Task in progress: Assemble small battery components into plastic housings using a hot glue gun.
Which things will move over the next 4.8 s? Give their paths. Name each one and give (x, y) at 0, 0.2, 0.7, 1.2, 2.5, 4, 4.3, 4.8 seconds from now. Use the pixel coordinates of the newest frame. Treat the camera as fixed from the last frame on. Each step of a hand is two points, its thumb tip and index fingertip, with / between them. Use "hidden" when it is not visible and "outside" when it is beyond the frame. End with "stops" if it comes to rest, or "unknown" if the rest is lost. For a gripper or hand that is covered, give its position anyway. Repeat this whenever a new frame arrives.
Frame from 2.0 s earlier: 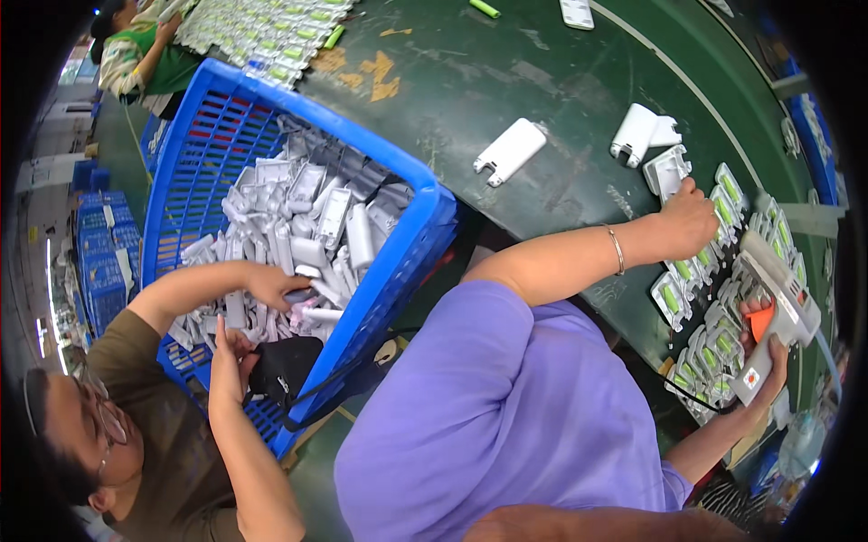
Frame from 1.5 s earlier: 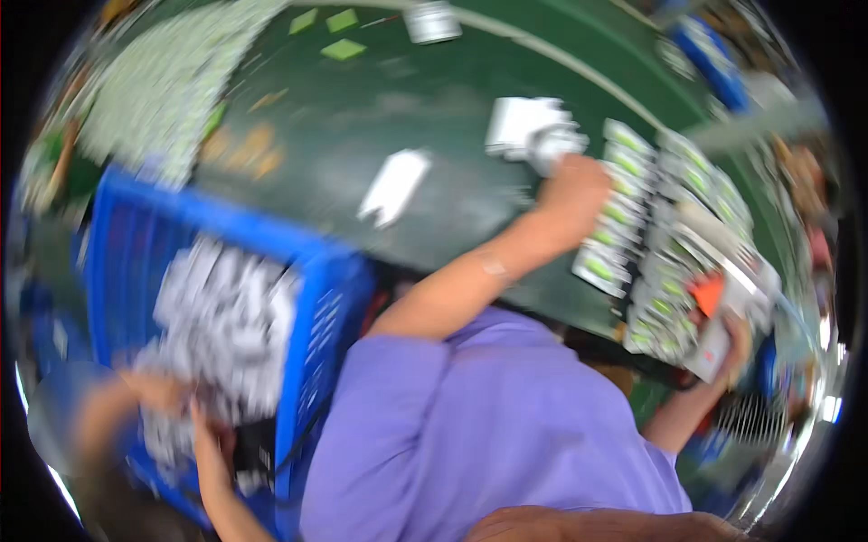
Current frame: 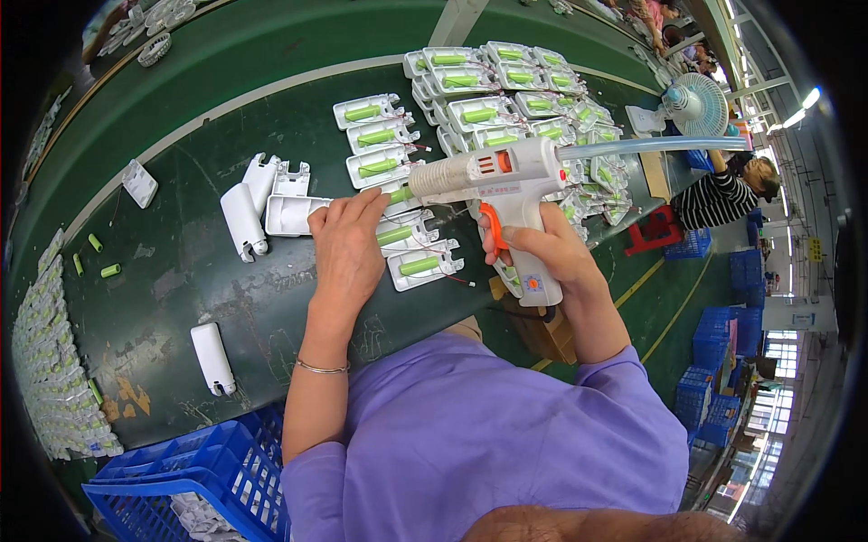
white hot glue gun: (509, 183) (509, 181) (530, 233) (516, 219) (544, 265) (665, 265) stops
pair of white housings with green batteries: (372, 123) (372, 123) (372, 123) (372, 123) (372, 123) (365, 124) (361, 123) (446, 65)
left hand: (367, 229)/(382, 198) (368, 228)/(383, 197) (358, 252)/(374, 225) (361, 257)/(381, 235) (385, 289)/(405, 266) (353, 126)/(342, 121) (344, 119)/(335, 113) (427, 56)/(414, 52)
right hand: (507, 234)/(486, 224) (510, 231)/(484, 216) (537, 291)/(504, 258) (521, 279)/(493, 253) (550, 323)/(521, 275) (658, 316)/(630, 262) stops

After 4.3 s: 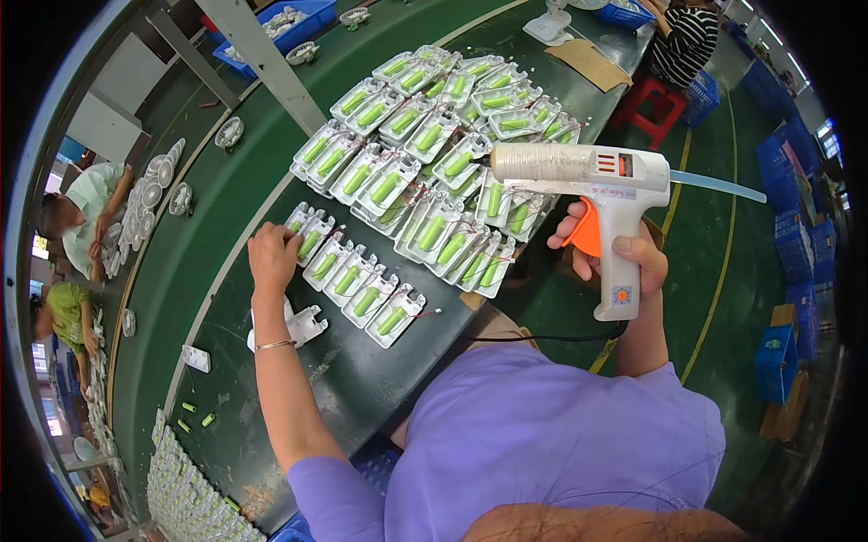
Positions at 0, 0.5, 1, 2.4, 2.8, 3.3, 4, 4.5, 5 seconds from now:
white hot glue gun: (613, 183) (610, 180) (610, 177) (646, 184) (602, 166) (603, 172) (615, 179) (556, 170) (516, 179)
pair of white housings with green batteries: (305, 234) (318, 154) stops
pair of white housings with green batteries: (338, 271) (338, 271) (338, 271) (423, 118) (421, 123) (421, 123) (421, 123) hidden hidden
pair of white housings with green batteries: (381, 309) (381, 309) (381, 309) (381, 309) (381, 309) (385, 307) (376, 176) stops
white plastic housing: (265, 350) (265, 350) (265, 350) (265, 350) (265, 350) (265, 350) (265, 350) (265, 350) (277, 306)
left hand: (295, 237)/(287, 237) (305, 156)/(297, 159) (307, 264)/(304, 246) (429, 136)/(411, 134) (372, 326)/(360, 310) (373, 317)/(364, 317) (363, 171)/(351, 167) (260, 344)/(240, 350) (281, 288)/(268, 288)
right hand: (627, 245)/(572, 201) (626, 240)/(577, 200) (626, 228)/(581, 192) (655, 233)/(617, 194) (621, 219)/(573, 182) (618, 224)/(573, 189) (630, 228)/(588, 194) (583, 223)/(529, 190) (550, 235)/(495, 202)

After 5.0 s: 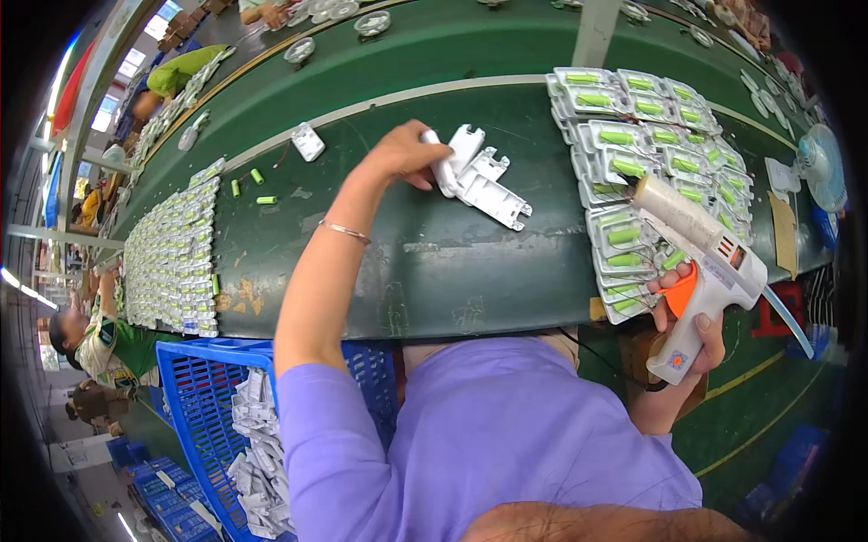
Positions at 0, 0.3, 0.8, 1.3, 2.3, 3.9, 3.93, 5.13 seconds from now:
white hot glue gun: (715, 260) (716, 261) (707, 255) (681, 217) (688, 233) (699, 231) (696, 226) (710, 246)
white plastic housing: (439, 163) (428, 210) (512, 230) stops
white plastic housing: (484, 168) (484, 168) (484, 168) (484, 168) (494, 174) (511, 158) stops
white plastic housing: (495, 202) (495, 202) (498, 207) (499, 218) (508, 209) (510, 185) stops
left hand: (452, 152)/(433, 142) (411, 204)/(406, 185) (482, 232)/(499, 213) (515, 234)/(513, 226) (508, 233)/(502, 217) (364, 251)/(329, 231) (360, 258)/(325, 241) (350, 112)/(323, 118)
right hand: (705, 319)/(683, 258) (711, 316)/(684, 261) (700, 316)/(672, 257) (685, 277)/(656, 224) (687, 297)/(658, 234) (700, 288)/(669, 240) (697, 286)/(664, 237) (704, 303)/(679, 251)

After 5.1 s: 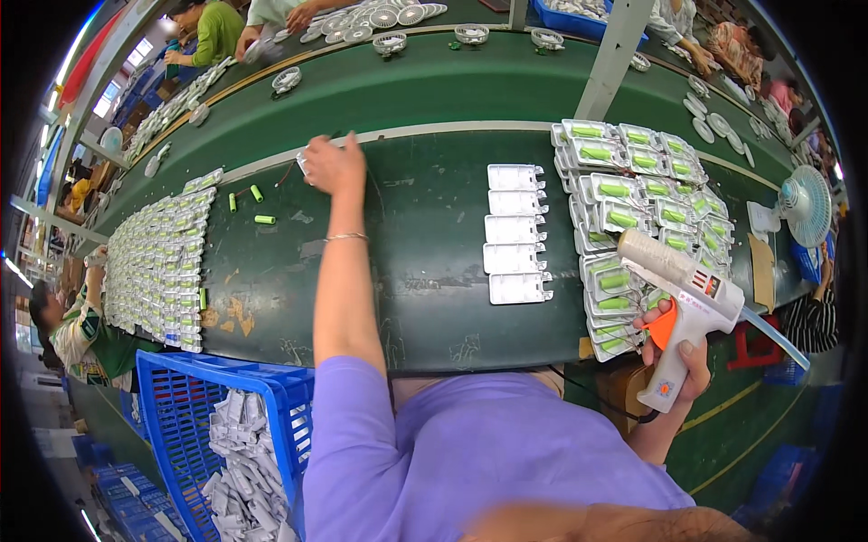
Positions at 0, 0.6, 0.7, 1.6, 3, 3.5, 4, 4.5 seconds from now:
white hot glue gun: (694, 291) (689, 296) (689, 298) hidden (662, 260) (642, 261) (635, 250) (605, 250)
white plastic housing: (309, 160) (515, 144) (515, 155) hidden hidden (511, 155) stops
left hand: (357, 140)/(330, 143) (489, 151)/(498, 144) (492, 158)/(503, 151) (787, 287)/(645, 21) (553, 291)/(666, 194) (550, 323)/(630, 229) (469, 424)/(493, 356) (383, 382)/(362, 327)
right hand: (688, 343)/(665, 295) (685, 351)/(662, 298) (686, 353)/(662, 301) (674, 334)/(642, 277) (657, 331)/(622, 288) (645, 326)/(605, 285) (645, 326)/(599, 282) (623, 318)/(573, 276)

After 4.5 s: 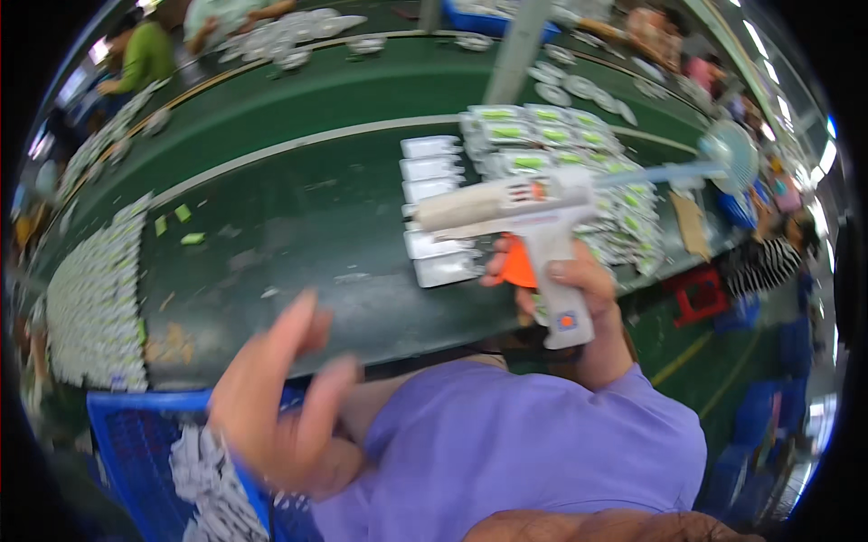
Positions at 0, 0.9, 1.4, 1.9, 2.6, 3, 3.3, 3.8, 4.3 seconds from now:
white hot glue gun: (532, 210) (467, 173) (434, 172) (442, 169) (461, 140) (493, 153) (540, 187) (602, 214) (590, 211)
left hand: (340, 355)/(313, 295) (341, 299)/(334, 290) (344, 298)/(337, 290) (340, 303)/(329, 290) (345, 310)/(335, 299) (333, 306)/(325, 290) (237, 215)/(226, 212) (145, 278)/(137, 285) (151, 310)/(144, 319)
right hand: (560, 266)/(506, 241) (500, 212)/(456, 190) (472, 209)/(424, 191) (468, 196)/(428, 178) (480, 166)/(443, 152) (515, 187)/(468, 171) (565, 243)/(514, 210) (605, 259)/(574, 226) (599, 255)/(564, 224)

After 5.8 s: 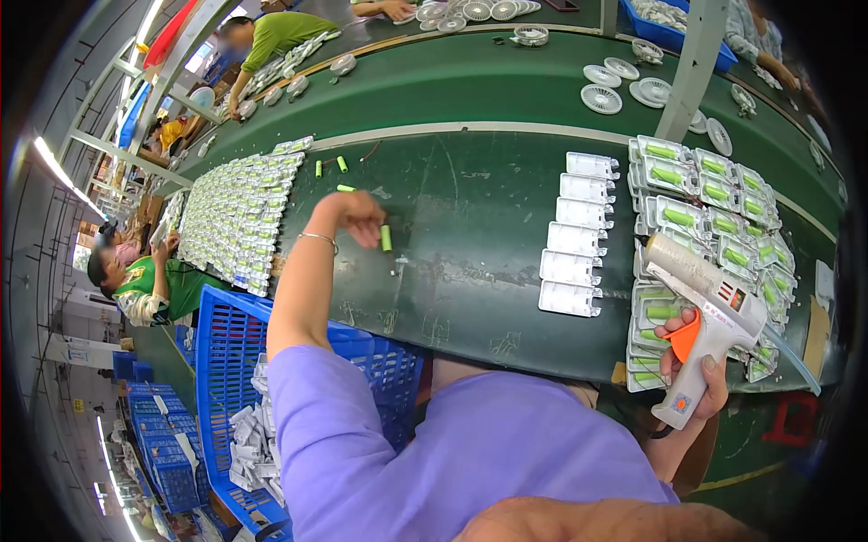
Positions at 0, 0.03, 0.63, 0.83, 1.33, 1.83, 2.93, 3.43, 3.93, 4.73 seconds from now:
white hot glue gun: (719, 305) (723, 307) (716, 301) (702, 291) (712, 313) (674, 260) (649, 258) (647, 330) (640, 328) (700, 337)
green battery with wire: (385, 237) (417, 236) stops
green battery with wire: (342, 164) (342, 164) (351, 160) (335, 167) (449, 143) (447, 217) (470, 221) (493, 235) (514, 242) (562, 290)
left hand: (371, 215)/(370, 227) (383, 206)/(382, 218) (358, 162)/(349, 167) (337, 169)/(336, 176) (466, 141)/(469, 141) (472, 213)/(469, 204) (490, 229)/(489, 219) (496, 240)/(497, 228) (514, 249)/(512, 238) (557, 295)/(558, 282)
right hand: (712, 357)/(692, 306) (713, 358)/(694, 307) (704, 357)/(690, 308) (696, 352)/(677, 297) (702, 372)/(685, 309) (680, 334)/(660, 271) (651, 330)/(631, 257) (625, 379)/(623, 344) (614, 374)/(621, 339) (674, 385)/(665, 343)

